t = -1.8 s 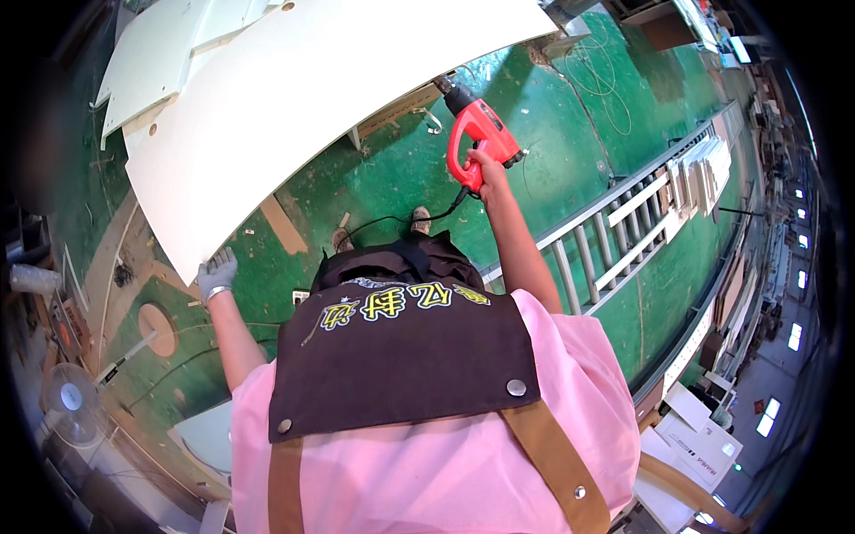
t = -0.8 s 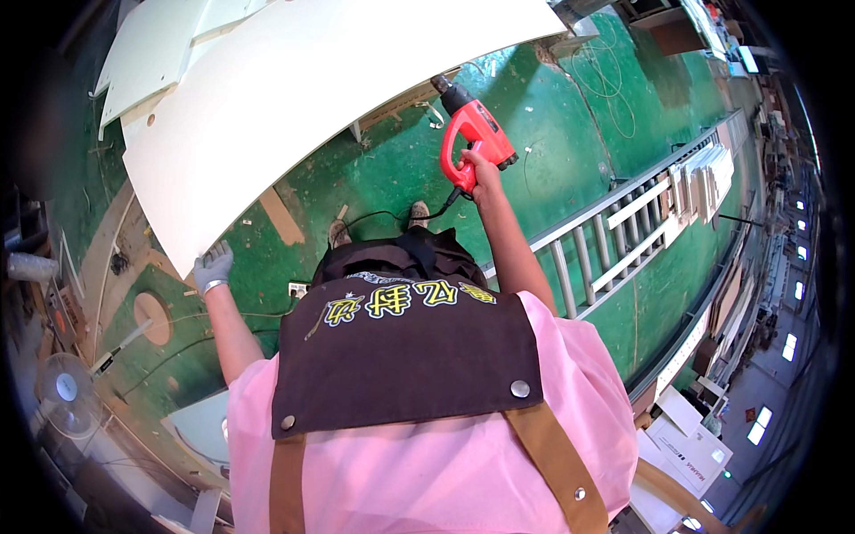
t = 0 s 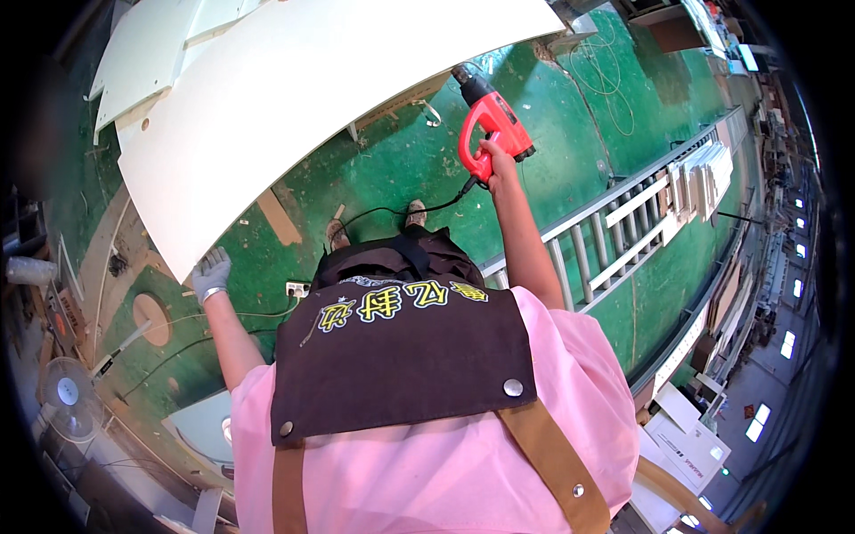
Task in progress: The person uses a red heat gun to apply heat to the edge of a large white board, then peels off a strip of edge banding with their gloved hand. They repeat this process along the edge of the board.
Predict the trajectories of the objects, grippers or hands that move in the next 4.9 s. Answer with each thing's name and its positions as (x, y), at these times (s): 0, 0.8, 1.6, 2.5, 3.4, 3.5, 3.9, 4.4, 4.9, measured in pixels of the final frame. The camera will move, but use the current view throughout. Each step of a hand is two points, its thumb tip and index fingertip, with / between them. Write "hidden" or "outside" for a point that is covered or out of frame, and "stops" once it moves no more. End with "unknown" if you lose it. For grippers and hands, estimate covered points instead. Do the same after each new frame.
red heat gun: (494, 120) (472, 143) (485, 139) (523, 181) (514, 180) (512, 179) (501, 175) (465, 155) (465, 149)
white edge banding strip: hidden hidden hidden hidden (470, 84) (470, 84) (439, 84) (448, 78) (448, 78)
left hand: (194, 264)/(200, 251) (203, 275)/(211, 264) (244, 244)/(255, 235) (439, 49)/(445, 60) (439, 97)/(435, 98) (437, 100)/(433, 99) (393, 116)/(391, 112) (316, 199)/(318, 206) (236, 276)/(237, 279)
right hand: (481, 141)/(483, 142) (465, 165)/(468, 166) (477, 161)/(480, 162) (510, 206)/(507, 206) (499, 204)/(498, 205) (498, 204)/(497, 205) (484, 199)/(485, 202) (446, 180)/(451, 180) (443, 171)/(448, 171)

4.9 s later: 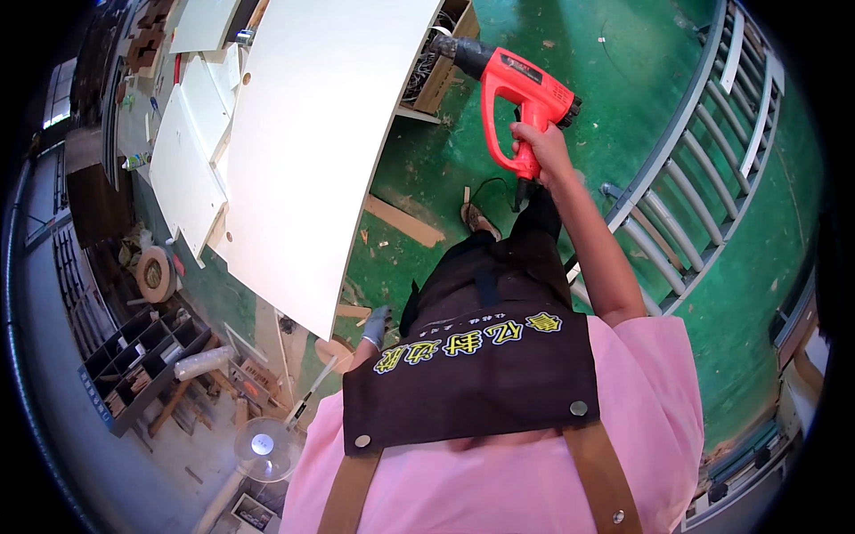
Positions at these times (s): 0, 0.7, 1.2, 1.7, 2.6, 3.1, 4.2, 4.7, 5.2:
red heat gun: (521, 88) (473, 187) (477, 172) (516, 84) (470, 178) (433, 267) (396, 333) (427, 279) (495, 139)
left hand: (385, 306)/(389, 306) (379, 311)/(386, 312) (392, 322)/(391, 316) (380, 315)/(385, 313) (425, 361)/(424, 356) (421, 371)/(425, 366) (414, 378)/(419, 373) (414, 372)/(416, 369) (413, 353)/(414, 350)
right hand: (514, 126)/(521, 122) (479, 230)/(484, 221) (484, 217)/(493, 208) (506, 118)/(513, 114) (478, 218)/(488, 210) (445, 301)/(453, 295) (409, 356)/(414, 354) (433, 306)/(438, 305) (482, 172)/(489, 171)

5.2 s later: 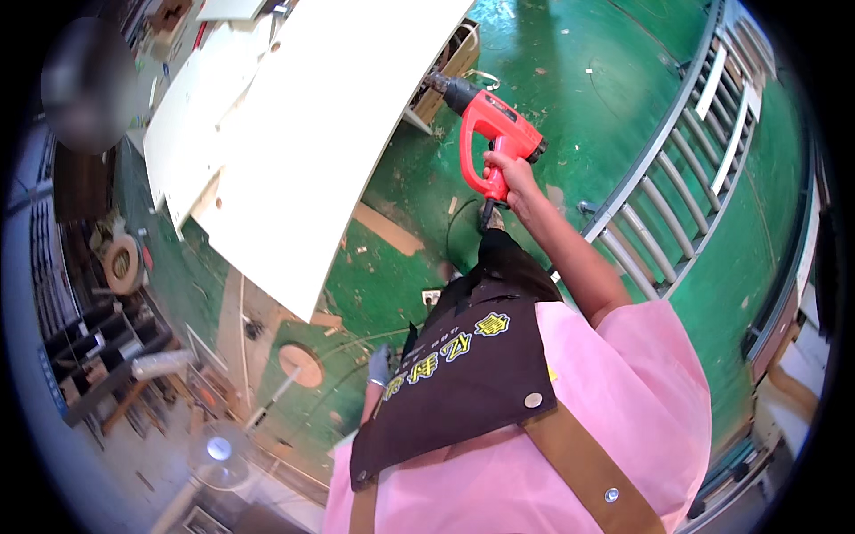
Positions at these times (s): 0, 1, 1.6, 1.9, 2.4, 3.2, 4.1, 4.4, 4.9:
red heat gun: (497, 125) (425, 250) (375, 321) (405, 274) (509, 102) (372, 211) (155, 259) (153, 193) (169, 204)
left hand: (389, 354)/(390, 351) (394, 378)/(394, 373) (399, 399)/(402, 396) (392, 372)/(393, 366) (435, 242)/(438, 234) (382, 239)/(373, 232) (150, 282)/(155, 285) (153, 205)/(158, 209) (169, 213)/(172, 213)
right hand: (483, 154)/(489, 155) (435, 279)/(442, 275) (394, 338)/(399, 337) (419, 293)/(424, 291) (493, 132)/(497, 135) (398, 225)/(396, 237) (430, 115)/(429, 116) (471, 125)/(472, 127) (463, 120)/(468, 124)

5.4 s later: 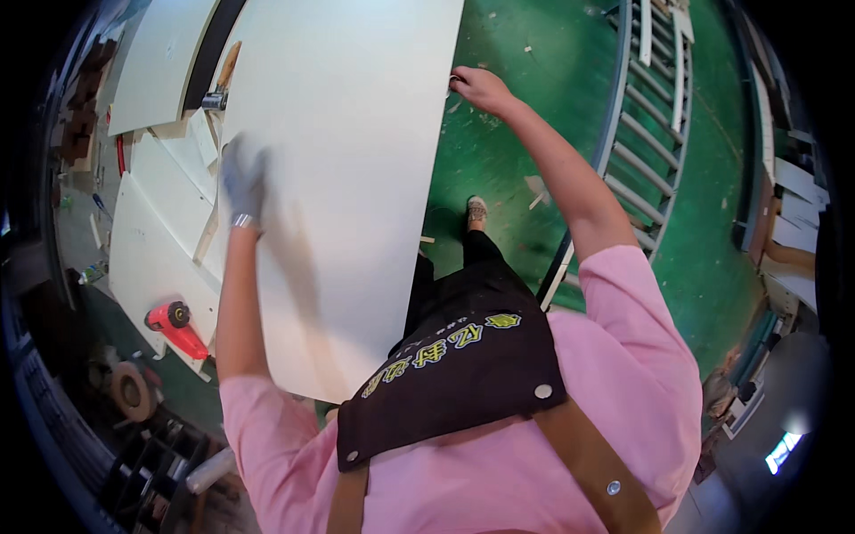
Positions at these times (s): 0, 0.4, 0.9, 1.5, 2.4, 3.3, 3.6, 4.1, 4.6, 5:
white edge banding strip: (453, 79) (421, 95) (445, 208) (441, 214) (446, 313) (527, 285) (460, 290) (646, 361) hidden hidden
left hand: (264, 153)/(239, 140) (435, 44)/outside (438, 43)/outside (442, 93)/(428, 41) (433, 91)/(438, 48) (418, 207)/(411, 155) (407, 204)/(402, 148) (393, 193)/(377, 148) (362, 279)/(320, 262) (194, 322)/(178, 330)
right hand: (452, 79)/(451, 75) (436, 102)/(436, 109) (493, 228)/(496, 244) (429, 173)/(433, 162) (498, 332)/(500, 338) (427, 269)/(430, 277) (410, 294)/(409, 306) (637, 364)/(629, 363) (531, 326)/(529, 323) (439, 234)/(449, 216)

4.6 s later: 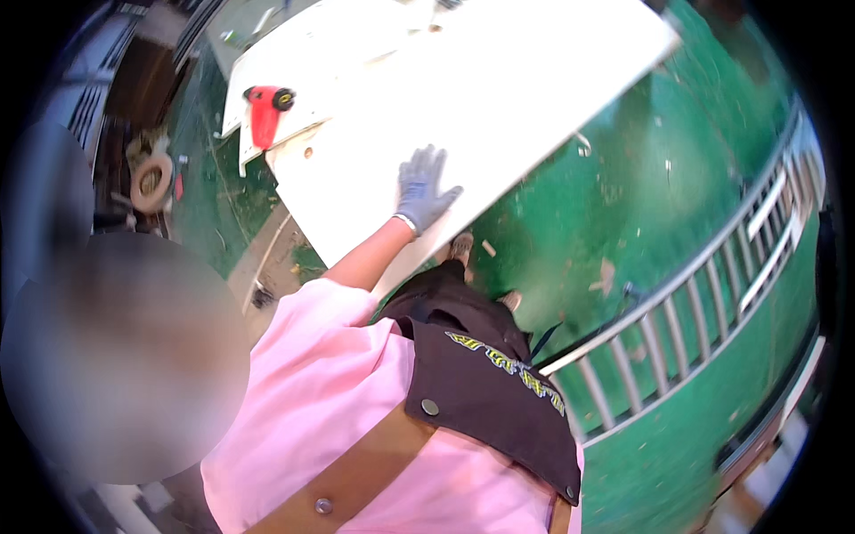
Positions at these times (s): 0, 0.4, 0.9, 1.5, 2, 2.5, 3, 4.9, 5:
red heat gun: (266, 111) (261, 110) (251, 119) (230, 280) (291, 340) (415, 288) (550, 330) (550, 293) (551, 292)
left hand: (458, 187)/(439, 147) (280, 132)/(261, 127) (264, 138)/(250, 135) (264, 310)/(237, 308) (334, 358)/(308, 359) (421, 344)/(407, 301) (327, 304)/(326, 296) (343, 288)/(353, 285) (343, 288)/(353, 286)
right hand: (530, 381)/(529, 379) (543, 201)/(552, 204) (518, 166)/(536, 166) (521, 177)/(528, 169) (515, 185)/(516, 186) (403, 329)/(418, 297) (553, 335)/(537, 333) (556, 294)/(539, 293) (557, 294)/(540, 292)

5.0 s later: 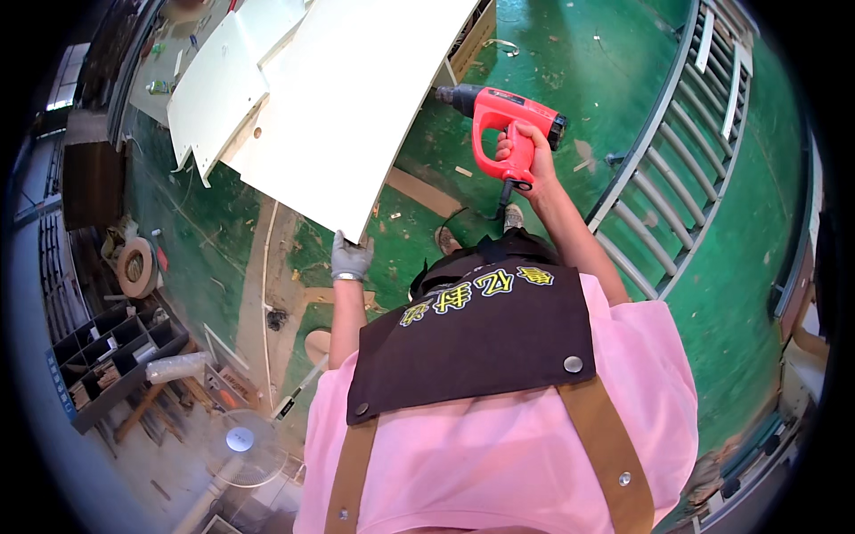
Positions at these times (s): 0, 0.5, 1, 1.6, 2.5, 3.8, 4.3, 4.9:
red heat gun: (510, 116) (510, 115) (458, 190) (436, 226) (507, 125) (507, 118) stops
left hand: (337, 231)/(346, 226) (342, 237)/(354, 231) (349, 249)/(363, 240) (373, 311)/(384, 300) (362, 293)/(373, 283) (366, 216)/(380, 210) stops
right hand: (521, 125)/(506, 132) (520, 126)/(506, 133) (478, 195)/(467, 210) (455, 222)/(448, 237) (529, 128)/(517, 132) (533, 116)/(519, 122) stops

